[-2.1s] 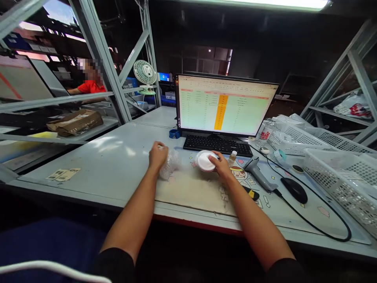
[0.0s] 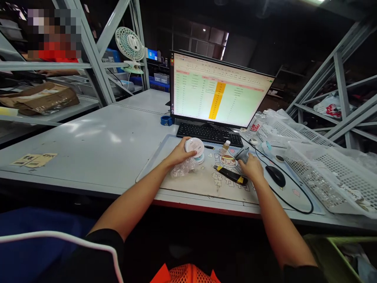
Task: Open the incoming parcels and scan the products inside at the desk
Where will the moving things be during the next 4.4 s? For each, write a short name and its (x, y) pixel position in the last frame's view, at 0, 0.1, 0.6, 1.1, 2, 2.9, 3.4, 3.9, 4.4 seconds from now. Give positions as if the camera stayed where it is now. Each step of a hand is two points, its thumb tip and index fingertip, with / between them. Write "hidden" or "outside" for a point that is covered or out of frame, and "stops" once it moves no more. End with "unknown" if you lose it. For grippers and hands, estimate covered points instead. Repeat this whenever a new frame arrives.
clear plastic bag: (184, 167) (184, 168) (186, 169) (174, 161) (181, 177) (177, 178) (178, 178) (176, 176) (219, 155)
round tin with white label: (194, 147) (195, 148) (196, 149) (179, 142) (171, 146) stops
gray barcode scanner: (244, 156) (243, 156) (231, 160) (246, 144) (225, 151) (241, 148) (250, 157) (250, 157) (243, 159)
left hand: (197, 153)/(192, 140) (197, 153)/(193, 141) (198, 155)/(195, 142) (180, 143)/(177, 139) (198, 164)/(198, 154) (193, 169)/(197, 156) (195, 170)/(196, 149) (194, 168)/(194, 148) (230, 146)/(231, 140)
right hand: (241, 161)/(247, 155) (242, 161)/(248, 157) (230, 169)/(232, 170) (243, 151)/(244, 152) (225, 159)/(227, 159) (239, 156)/(239, 155) (246, 155)/(245, 142) unknown

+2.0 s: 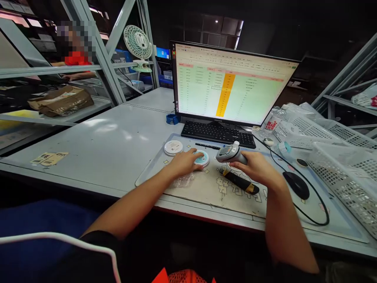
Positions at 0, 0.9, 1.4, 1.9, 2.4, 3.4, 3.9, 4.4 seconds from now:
clear plastic bag: (183, 180) (179, 181) (180, 182) (178, 180) (226, 158) (208, 149) (205, 149) (187, 148)
gray barcode scanner: (232, 155) (252, 152) (262, 167) (262, 167) (255, 163) (255, 165) (249, 164) (257, 158)
small bottle with white cap: (236, 145) (236, 145) (236, 145) (236, 145) (230, 146) (220, 148) (220, 149) (211, 146)
left hand: (202, 167)/(203, 155) (196, 173)/(202, 157) (198, 174)/(201, 150) (198, 171)/(199, 149) (238, 147)/(241, 141) (221, 136)/(221, 137) (220, 136)/(219, 138) (199, 137)/(197, 136)
right hand: (231, 164)/(235, 164) (249, 161)/(249, 159) (257, 163)/(257, 146) unknown

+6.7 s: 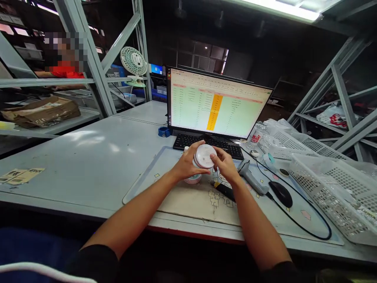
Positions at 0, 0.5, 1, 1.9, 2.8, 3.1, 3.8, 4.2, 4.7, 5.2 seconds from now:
round tin with white label: (205, 156) (181, 138) (161, 154) (158, 162) stops
round tin with blue label: (193, 178) (193, 178) (197, 173) (204, 157) (205, 162) (205, 161) (208, 161) (205, 165) (203, 163) (201, 162)
left hand: (212, 171)/(206, 138) (187, 147)/(174, 125) (169, 153)/(156, 149) (205, 162)/(199, 155) (204, 162)/(199, 159) (203, 162)/(199, 161) (207, 163)/(206, 158) (204, 160)/(205, 157) (200, 156)/(203, 151) (197, 152)/(204, 151)
right hand: (210, 150)/(209, 144) (197, 161)/(198, 156) (189, 181)/(195, 169) (203, 160)/(204, 156) (202, 165)/(205, 158) (203, 165)/(205, 160) (205, 165)/(207, 161) (206, 163)/(208, 164) (200, 171)/(206, 162) (197, 172)/(204, 159)

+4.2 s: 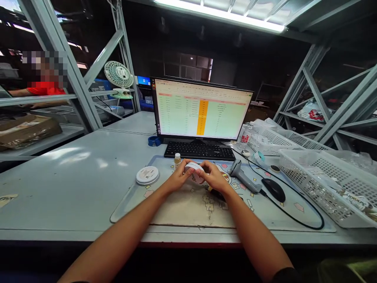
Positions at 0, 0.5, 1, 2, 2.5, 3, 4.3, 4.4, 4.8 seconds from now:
left hand: (194, 168)/(195, 165) (189, 164)/(193, 159) (185, 161)/(194, 159) (197, 170)/(196, 165) (198, 169)/(197, 170) (199, 176)/(196, 172) (194, 174)/(197, 166) stops
right hand: (195, 170)/(198, 171) (190, 179)/(196, 169) (187, 181)/(194, 167) (196, 171)/(201, 160) (201, 169)/(203, 163) (200, 176)/(202, 170) (198, 173)/(203, 171) (198, 174)/(202, 172) (196, 176)/(201, 174)

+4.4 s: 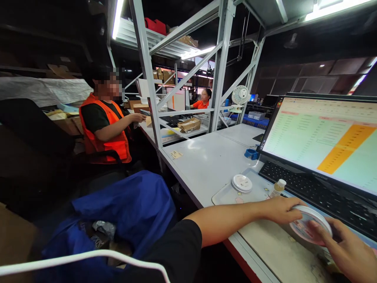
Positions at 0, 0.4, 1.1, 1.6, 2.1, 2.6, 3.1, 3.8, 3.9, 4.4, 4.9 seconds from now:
round tin with blue label: (310, 225) (308, 224) (307, 224) (309, 223) (309, 224) (308, 222) (310, 222) (303, 214) (302, 213) (295, 209) (298, 217)
left hand: (304, 216)/(308, 209) (301, 214)/(308, 209) (299, 212)/(309, 210) (300, 212)/(310, 209) (310, 217)/(311, 212) (311, 217)/(309, 211) (317, 216)/(313, 212) (328, 235)/(325, 202) (327, 234)/(324, 207) (315, 213)/(313, 200) (312, 212)/(312, 209)
right hand: (311, 221)/(316, 224) (309, 222)/(314, 224) (310, 222)/(313, 224) (312, 220)/(314, 221) (314, 220)/(314, 218) (311, 220)/(312, 219) (318, 216)/(313, 214) (324, 211)/(307, 222) (319, 211)/(304, 225) (321, 216)/(322, 216) outside

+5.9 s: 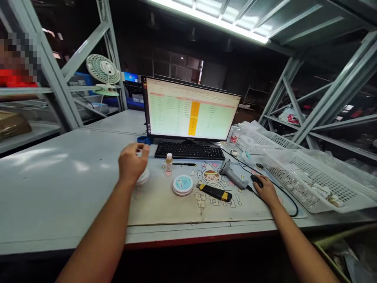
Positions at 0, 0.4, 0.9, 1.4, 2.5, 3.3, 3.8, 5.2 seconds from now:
left hand: (147, 148)/(145, 150) (151, 180)/(146, 168) (150, 171)/(144, 163) (152, 172)/(147, 164) (153, 171)/(146, 163) (153, 171)/(146, 163) (153, 171)/(147, 163) (158, 178)/(150, 165)

